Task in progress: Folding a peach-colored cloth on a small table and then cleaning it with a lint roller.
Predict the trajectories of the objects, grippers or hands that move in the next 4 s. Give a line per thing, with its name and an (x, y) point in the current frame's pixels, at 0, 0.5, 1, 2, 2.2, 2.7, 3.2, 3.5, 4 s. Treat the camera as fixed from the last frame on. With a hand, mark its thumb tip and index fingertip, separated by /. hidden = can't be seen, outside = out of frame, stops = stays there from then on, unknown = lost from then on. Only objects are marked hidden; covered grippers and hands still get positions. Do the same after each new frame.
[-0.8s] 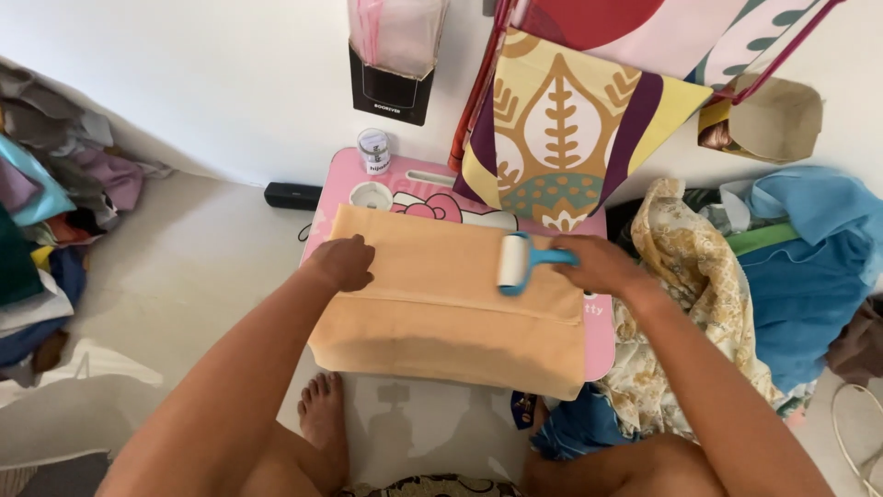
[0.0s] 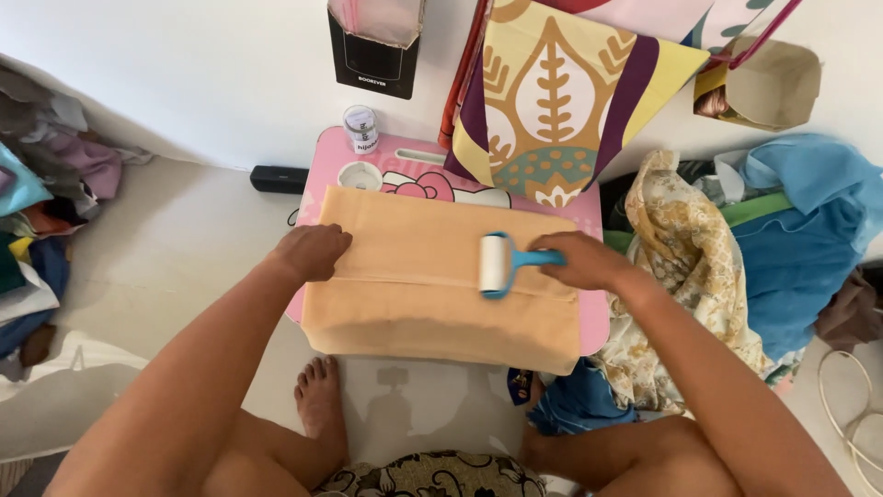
blue and white lint roller: (508, 264) (569, 248) (431, 249) (350, 203) (316, 201) (466, 219) (461, 224) (578, 246) (444, 253)
left hand: (328, 268)/(338, 246) (427, 291)/(427, 261) (501, 314)/(490, 275) (503, 325)/(498, 303) (503, 314)/(498, 291) (350, 252)/(350, 248) (337, 261)/(340, 234) (335, 262)/(342, 237) (322, 267)/(327, 237)
right hand: (546, 271)/(534, 251) (606, 264)/(602, 243) (464, 255)/(444, 233) (382, 213)/(369, 192) (353, 210)/(339, 189) (499, 227)/(489, 207) (495, 223)/(482, 208) (607, 247)/(595, 232) (484, 253)/(462, 239)

